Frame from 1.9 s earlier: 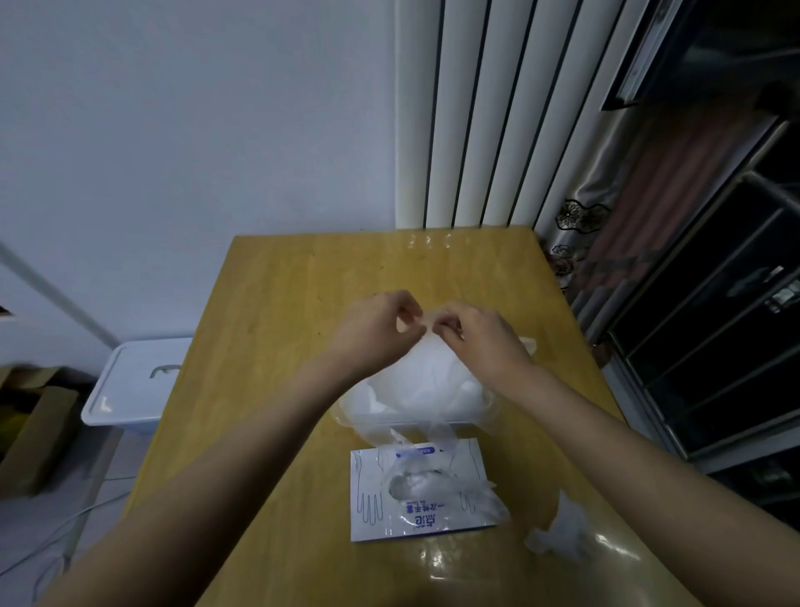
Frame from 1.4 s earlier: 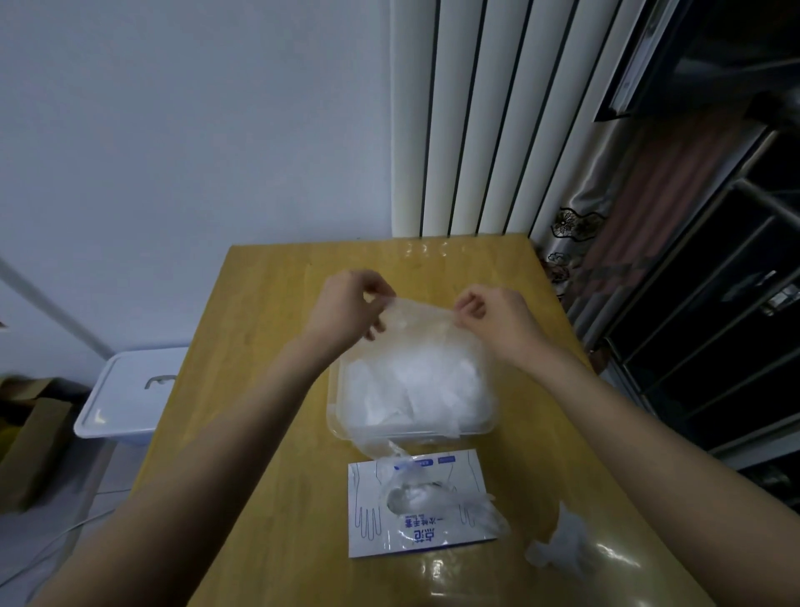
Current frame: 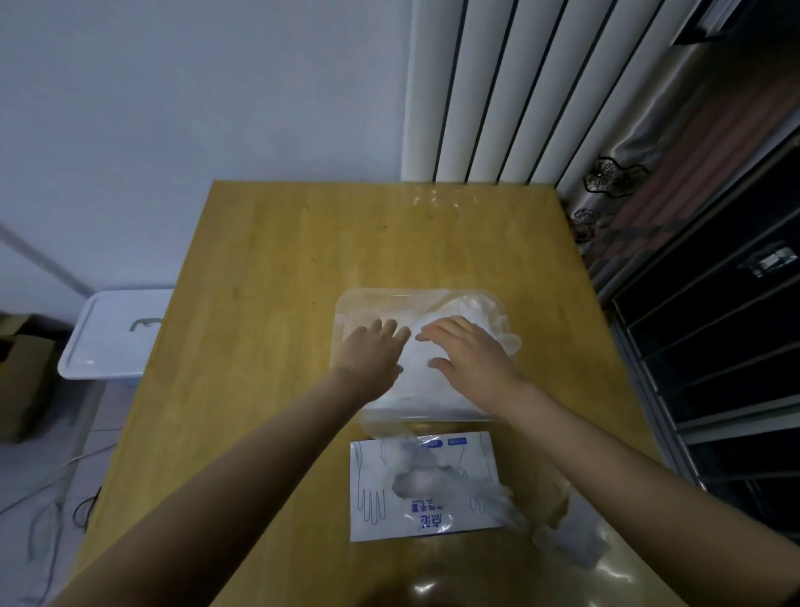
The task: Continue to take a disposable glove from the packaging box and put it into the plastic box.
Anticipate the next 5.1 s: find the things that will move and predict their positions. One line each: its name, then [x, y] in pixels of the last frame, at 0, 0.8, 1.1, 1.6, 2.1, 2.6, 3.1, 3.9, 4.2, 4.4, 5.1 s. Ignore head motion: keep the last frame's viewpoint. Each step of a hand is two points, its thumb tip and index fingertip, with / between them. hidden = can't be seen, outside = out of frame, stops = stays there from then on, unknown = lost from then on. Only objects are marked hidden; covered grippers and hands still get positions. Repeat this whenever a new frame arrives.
clear disposable glove: [456, 491] [456, 491] [442, 482] [418, 468] [465, 385] [467, 367] [443, 365] [441, 291] [432, 276] [421, 320] [418, 334]
left hand: [405, 357]/[407, 322] [390, 359]/[395, 328] [405, 388]/[423, 378] [397, 495]/[387, 439] [407, 456]/[413, 424] [437, 367]/[432, 383] [400, 338]/[399, 349] [391, 240]/[397, 238] [365, 336]/[369, 327] [373, 349]/[374, 343] [386, 328]/[374, 336]
right hand: [427, 354]/[414, 326] [453, 353]/[435, 318] [425, 420]/[423, 414] [442, 442]/[437, 446] [491, 350]/[495, 361] [492, 336]/[493, 350] [495, 356]/[499, 345] [495, 243]/[485, 242] [484, 330]/[465, 330] [440, 386]/[433, 339] [463, 325]/[450, 318]

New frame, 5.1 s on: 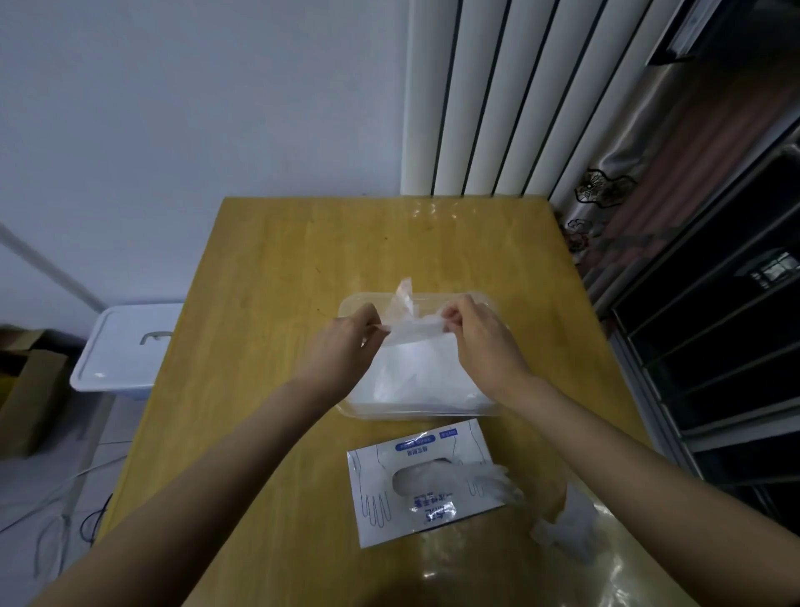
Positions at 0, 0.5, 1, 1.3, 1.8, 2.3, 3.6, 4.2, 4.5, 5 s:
clear disposable glove: [415, 332] [411, 331] [422, 323] [423, 339] [420, 354] [415, 362] [428, 364] hidden hidden hidden
clear disposable glove: [459, 482] [459, 482] [459, 482] [459, 482] [459, 482] [459, 482] [450, 469] [441, 452] [436, 454] [433, 459]
left hand: [385, 326]/[374, 333] [385, 309]/[381, 315] [364, 351]/[368, 344] [357, 359]/[381, 356] [389, 390]/[403, 343] [371, 383]/[398, 346] [418, 510]/[430, 430] [417, 437]/[411, 451] [424, 439]/[425, 446] [419, 474]/[413, 426]
right hand: [458, 323]/[445, 317] [440, 327]/[435, 314] [465, 374]/[431, 365] [418, 380]/[428, 390] [443, 384]/[424, 342] [449, 384]/[425, 340] [460, 428]/[460, 436] [481, 442]/[463, 429] [437, 443]/[428, 416] [450, 415]/[441, 421]

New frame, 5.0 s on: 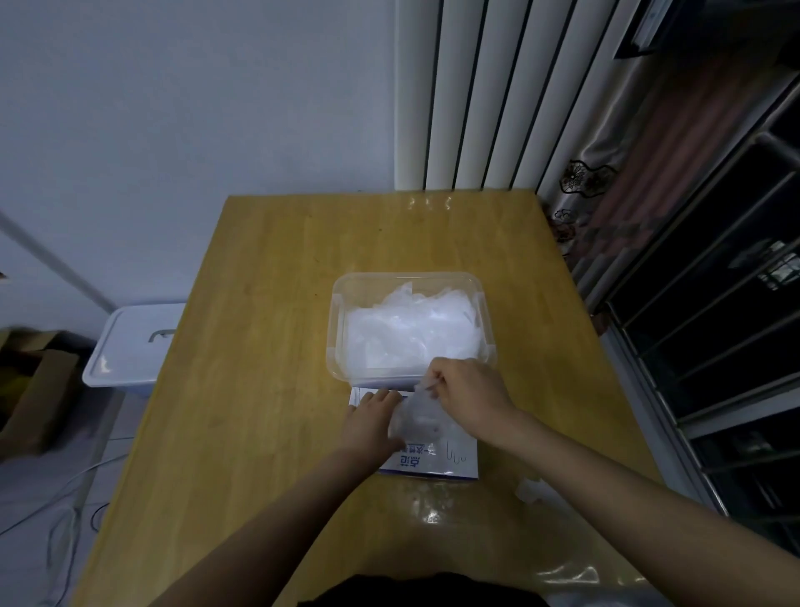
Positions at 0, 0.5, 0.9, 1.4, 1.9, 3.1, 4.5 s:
clear disposable glove: [419, 415] [449, 359] [431, 351] [416, 355] [422, 304] [417, 304] [422, 320]
left hand: [408, 437]/[403, 394] [415, 412]/[411, 385] [392, 340]/[391, 350] [423, 310]/[411, 316] [382, 267]/[381, 273] [379, 305]/[391, 304] [389, 341]/[411, 328]
right hand: [433, 374]/[426, 382] [492, 297]/[479, 304] [490, 297]/[478, 305] [422, 325]/[428, 312] [457, 257]/[445, 254] [434, 315]/[407, 310] [407, 388]/[422, 383]

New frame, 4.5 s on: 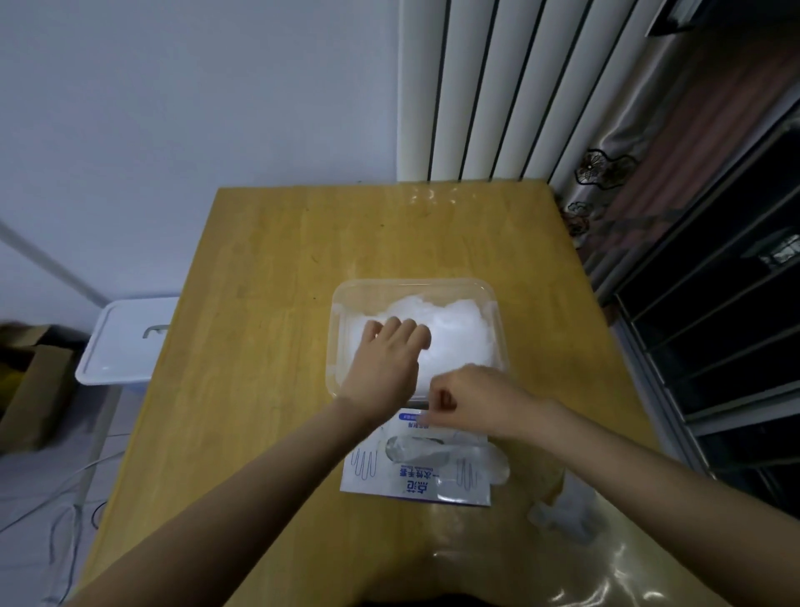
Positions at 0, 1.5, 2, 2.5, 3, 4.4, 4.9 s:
clear disposable glove: [456, 457] [450, 378] [434, 372] [434, 372] [419, 324] [412, 351] [423, 334]
left hand: [395, 361]/[419, 347] [428, 441]/[433, 405] [413, 351]/[411, 332] [415, 367]/[404, 328] [361, 309]/[358, 294] [370, 375]/[398, 335] [402, 380]/[408, 374]
right hand: [416, 416]/[432, 409] [489, 332]/[484, 339] [472, 337]/[465, 354] [466, 323]/[463, 342] [480, 305]/[482, 304] [444, 373]/[420, 330] [408, 392]/[410, 385]

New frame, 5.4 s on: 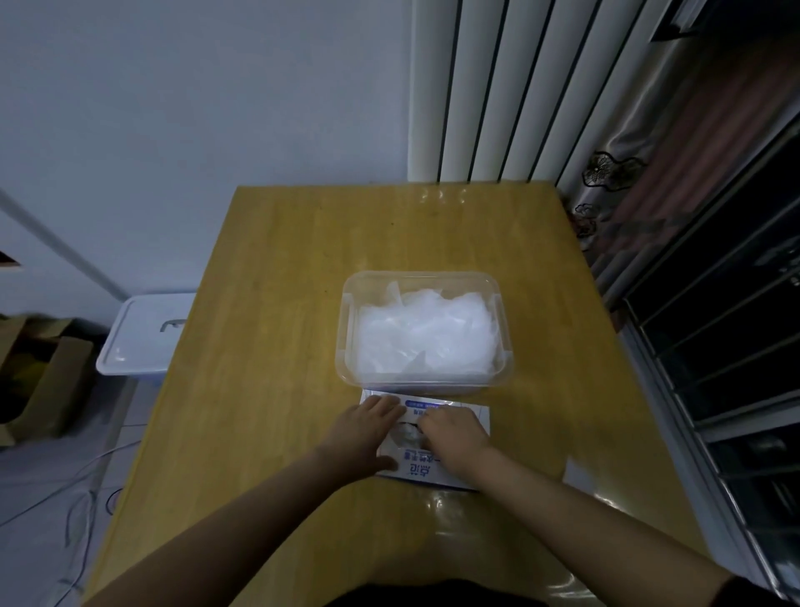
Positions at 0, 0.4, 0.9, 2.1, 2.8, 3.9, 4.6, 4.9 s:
clear disposable glove: [410, 434] [423, 431] [429, 421] [417, 360] [421, 283] [422, 335] [432, 317] hidden
left hand: [403, 458]/[409, 394] [403, 458]/[408, 394] [406, 457]/[408, 392] [404, 339]/[394, 337] [369, 267]/[387, 259] [383, 366]/[404, 333] [422, 356]/[431, 340] [420, 429]/[434, 398]
right hand: [422, 435]/[422, 424] [451, 414]/[442, 414] [442, 404]/[449, 404] [482, 319]/[472, 322] [475, 255]/[448, 255] [450, 346]/[425, 332] [427, 371]/[421, 369] [428, 438]/[423, 405]

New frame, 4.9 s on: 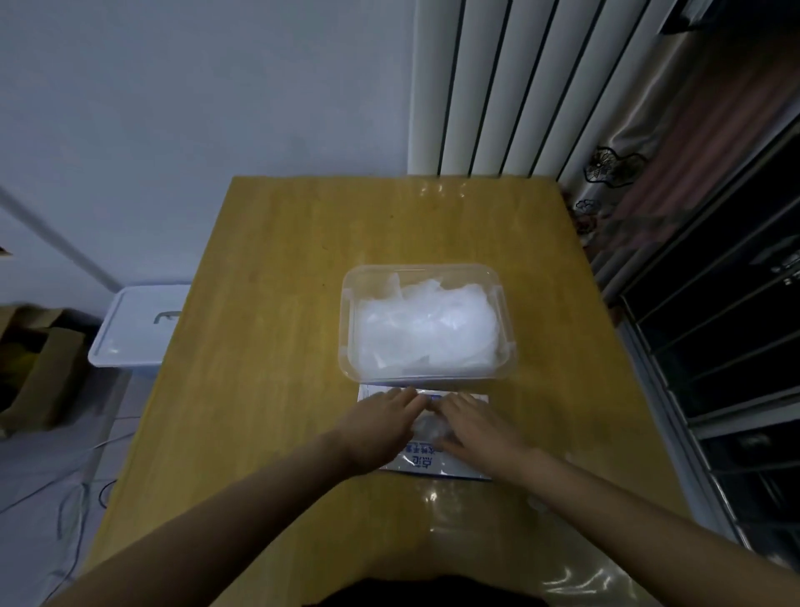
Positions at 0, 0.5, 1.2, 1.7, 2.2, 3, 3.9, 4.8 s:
clear disposable glove: [429, 428] [423, 423] [422, 426] [459, 371] [437, 343] [421, 324] [441, 308] [422, 336]
left hand: [420, 426]/[434, 394] [399, 454]/[406, 386] [402, 455]/[408, 387] [397, 460]/[405, 392] [469, 375]/[445, 330] [379, 301]/[397, 294] [378, 331]/[394, 335] [388, 353]/[409, 317]
right hand: [428, 434]/[423, 401] [438, 404]/[431, 402] [429, 414]/[428, 411] [482, 322]/[488, 330] [463, 291]/[462, 288] [454, 291]/[436, 282] [461, 332]/[427, 327] [444, 343]/[422, 296]

